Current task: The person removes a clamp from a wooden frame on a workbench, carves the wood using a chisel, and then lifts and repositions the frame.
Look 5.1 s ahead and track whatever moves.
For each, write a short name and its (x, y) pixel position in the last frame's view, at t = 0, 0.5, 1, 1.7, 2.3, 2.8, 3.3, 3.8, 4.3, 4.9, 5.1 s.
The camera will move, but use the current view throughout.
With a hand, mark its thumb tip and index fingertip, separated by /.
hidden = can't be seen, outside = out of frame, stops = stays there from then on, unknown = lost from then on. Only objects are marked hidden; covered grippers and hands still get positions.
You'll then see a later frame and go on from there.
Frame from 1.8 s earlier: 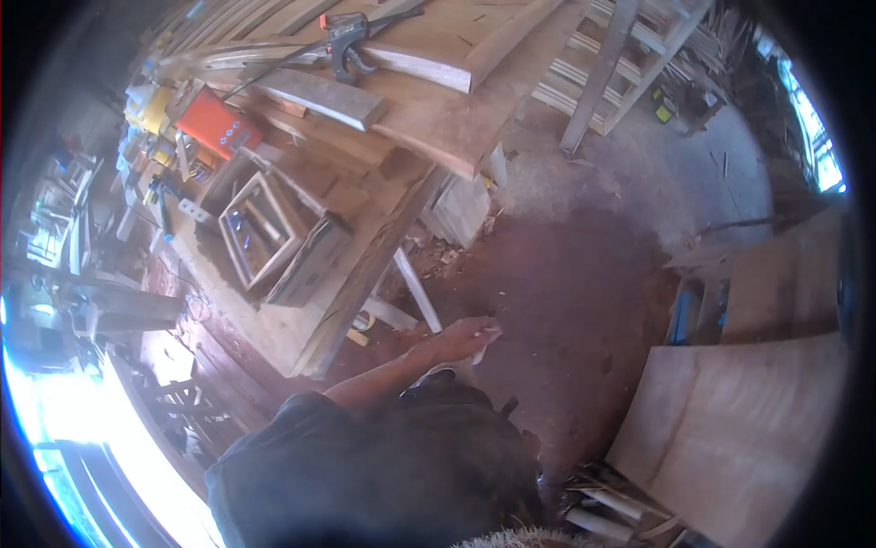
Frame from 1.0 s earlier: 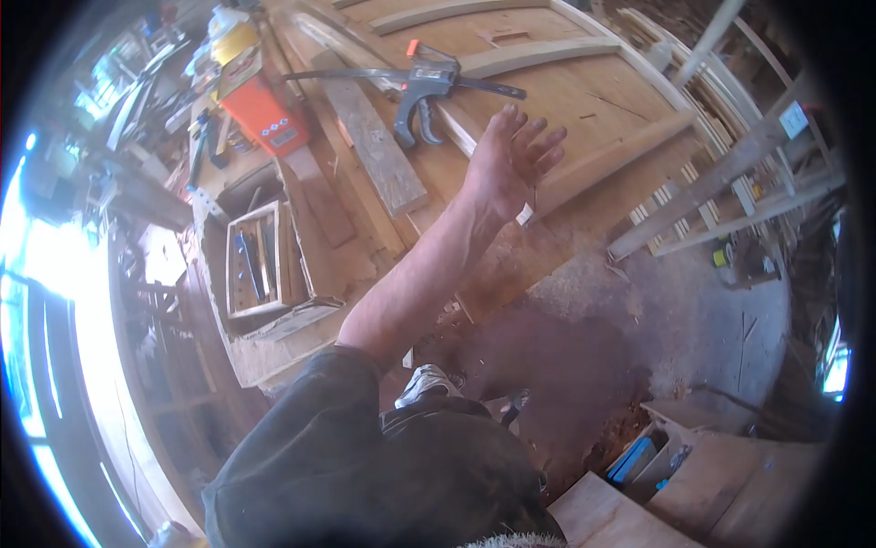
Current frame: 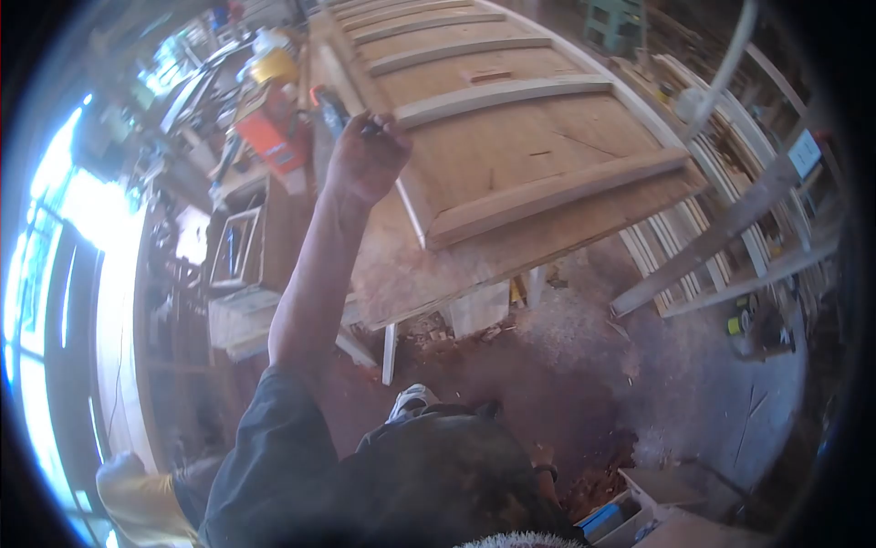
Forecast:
grey and orange bar clamp: (333, 110) (318, 121) (303, 148) (314, 114) (344, 154) (339, 181) (334, 204) (341, 205) (423, 227) hidden hidden
left hand: (365, 112)/(373, 117) (358, 123)/(360, 132) (355, 166)/(351, 181) (372, 104)/(370, 128) (412, 161)/(419, 182) (413, 209)/(422, 235) (396, 264)/(390, 292) (397, 258)/(398, 288) (512, 291)/(507, 302) (591, 205)/(589, 188) (603, 194)/(594, 178)
right hand: (530, 444)/(531, 438) (519, 432)/(519, 427) (511, 445)/(516, 441) (506, 425)/(507, 424) (504, 442)/(508, 437) (509, 416)/(511, 415) (506, 423)/(508, 420) (505, 423)/(509, 420) (525, 430)/(527, 426) (542, 453)/(542, 449) (570, 437)/(572, 432)

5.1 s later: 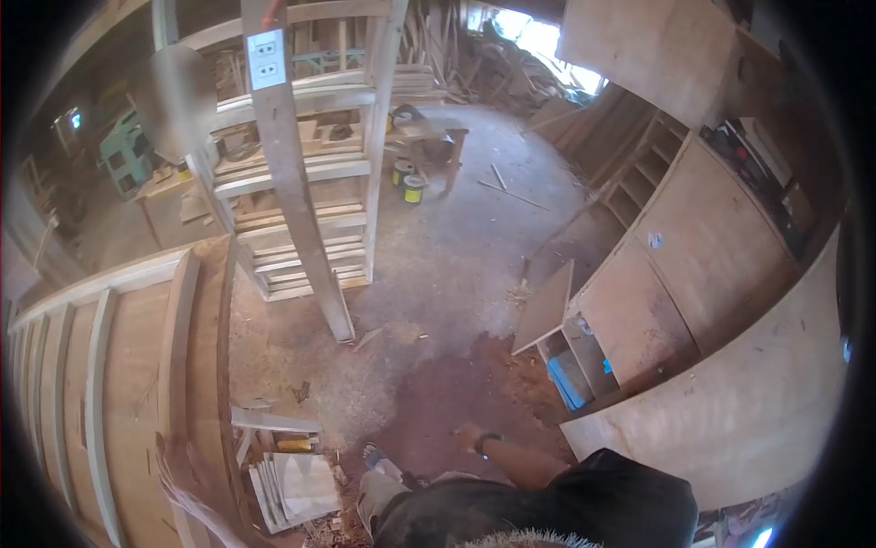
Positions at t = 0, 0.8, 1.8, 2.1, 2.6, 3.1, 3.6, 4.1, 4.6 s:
plywood upper cabinet door: (647, 52) (647, 52) (620, 69) hidden hidden hidden hidden hidden hidden
left hand: (185, 451)/(170, 444) (303, 324)/(303, 323) (375, 390)/(373, 395) (373, 387)/(372, 392) (371, 380)/(370, 386) (376, 379)/(372, 375) (370, 336)/(368, 338) (264, 265)/(259, 261) (186, 314)/(160, 314)
right hand: (460, 449)/(455, 442) (526, 119)/(529, 114) (607, 73)/(592, 68) (644, 102)/(633, 97) (687, 234)/(678, 218) (519, 433)/(513, 437) (536, 360)/(534, 359) (480, 368)/(478, 371) (389, 287)/(385, 282)

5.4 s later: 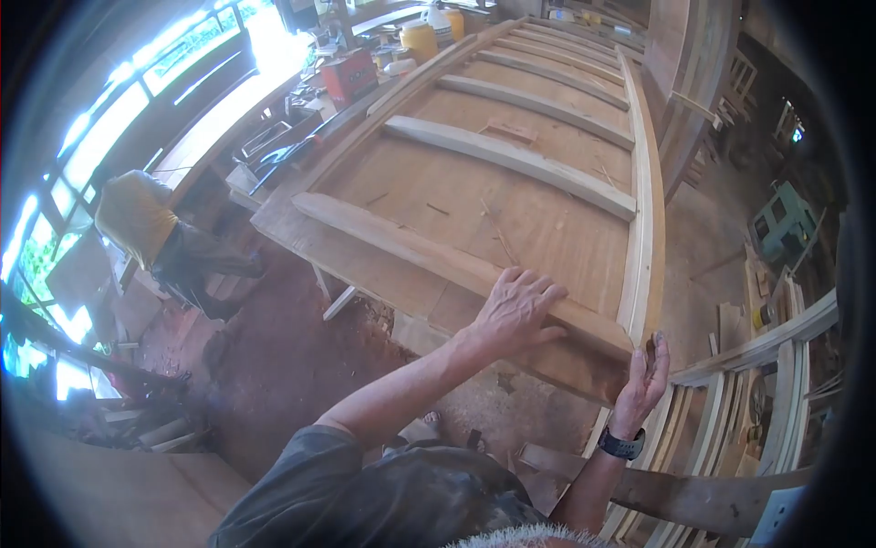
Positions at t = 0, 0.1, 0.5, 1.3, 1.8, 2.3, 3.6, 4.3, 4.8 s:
long wooden frame with crossbars: (517, 130) (517, 130) (515, 127) (527, 131) (536, 138) (510, 133) (527, 138) (523, 155) (522, 150)
left hand: (561, 331)/(563, 290) (560, 331)/(562, 290) (552, 333)/(558, 296) (554, 333)/(562, 299) (549, 326)/(559, 293) (510, 310)/(524, 277) (434, 270)/(422, 233) stops
right hand: (642, 352)/(659, 334) (635, 342)/(655, 324) (624, 331)/(646, 313) (627, 345)/(646, 314) (609, 365)/(633, 316) (587, 349)/(605, 311) (637, 307)/(639, 297) (695, 340)/(671, 319) (625, 293)/(633, 286)

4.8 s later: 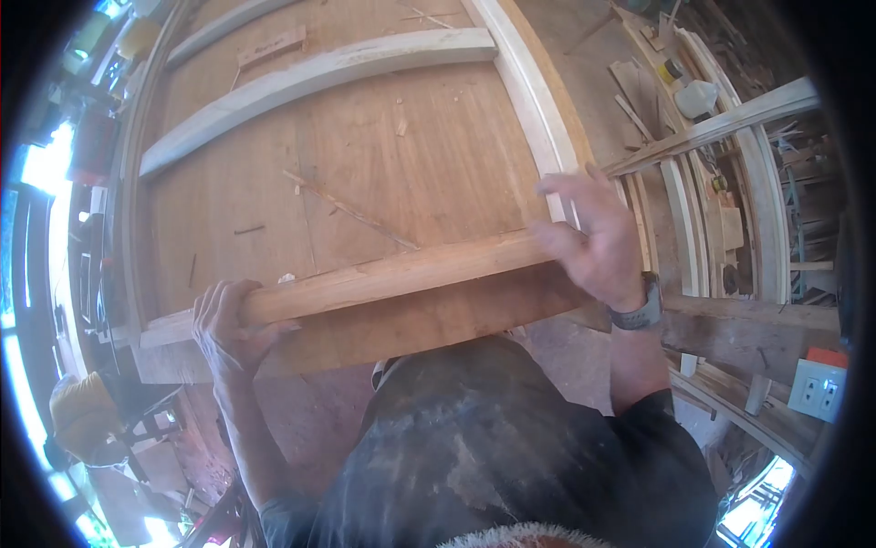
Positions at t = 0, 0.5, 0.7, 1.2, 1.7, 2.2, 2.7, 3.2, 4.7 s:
long wooden frame with crossbars: (301, 55) (288, 38) (290, 43) (261, 45) (224, 85) (236, 62) (241, 55) (250, 47) (263, 31)
left hand: (300, 322)/(254, 289) (355, 309)/(332, 266) (353, 309)/(333, 276) stops
right hand: (559, 206)/(562, 178) (508, 282)/(521, 235) (516, 290)/(524, 242) (506, 288)/(513, 242) (507, 280)/(507, 234) (508, 280)/(511, 233) stops

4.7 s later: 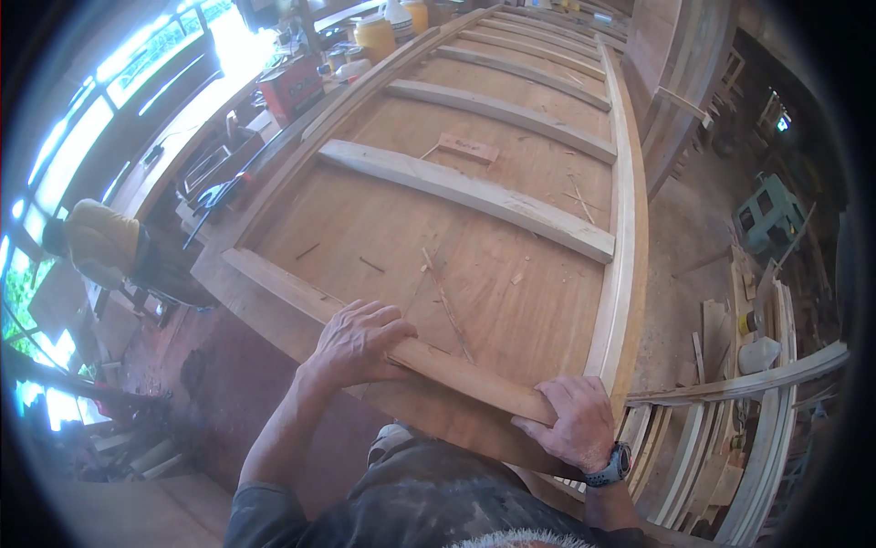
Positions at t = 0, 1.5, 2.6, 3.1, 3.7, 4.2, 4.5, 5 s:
long wooden frame with crossbars: (482, 151) (473, 150) (480, 156) (482, 156) (479, 156) (468, 138) stops
left hand: (404, 371)/(410, 337) (330, 315)/(317, 288) (258, 233)/(238, 228) (252, 233)/(237, 230) (256, 232)/(242, 222) (243, 259)/(230, 236) (239, 352)/(229, 329) (261, 483)/(266, 485)
right hand: (521, 423)/(545, 392) (507, 408)/(539, 385) (593, 391)/(613, 361) (589, 393)/(611, 362) (593, 392)/(612, 364) (609, 347)/(631, 315) (421, 345)/(423, 308) (190, 368)/(184, 353)

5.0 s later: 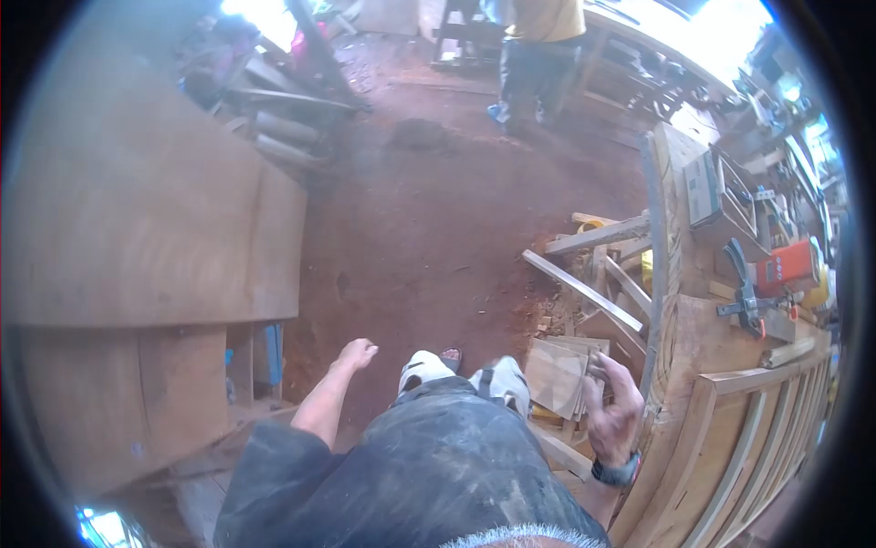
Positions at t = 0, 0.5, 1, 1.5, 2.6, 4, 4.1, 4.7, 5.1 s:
left hand: (377, 349)/(373, 346) (425, 268)/(422, 270) (452, 163)/(446, 169) (518, 95)/(512, 101) (646, 104)/(641, 106) (723, 148)/(723, 152) (731, 149)/(730, 151) (734, 158)/(733, 158) (766, 192)/(762, 190)
right hand: (590, 382)/(604, 356) (550, 250)/(555, 243) (615, 118)/(621, 113) (648, 88)/(653, 88) (707, 94)/(709, 101) (805, 200)/(807, 205) (806, 200)/(808, 204) (805, 209)/(807, 213) (818, 225)/(820, 228)

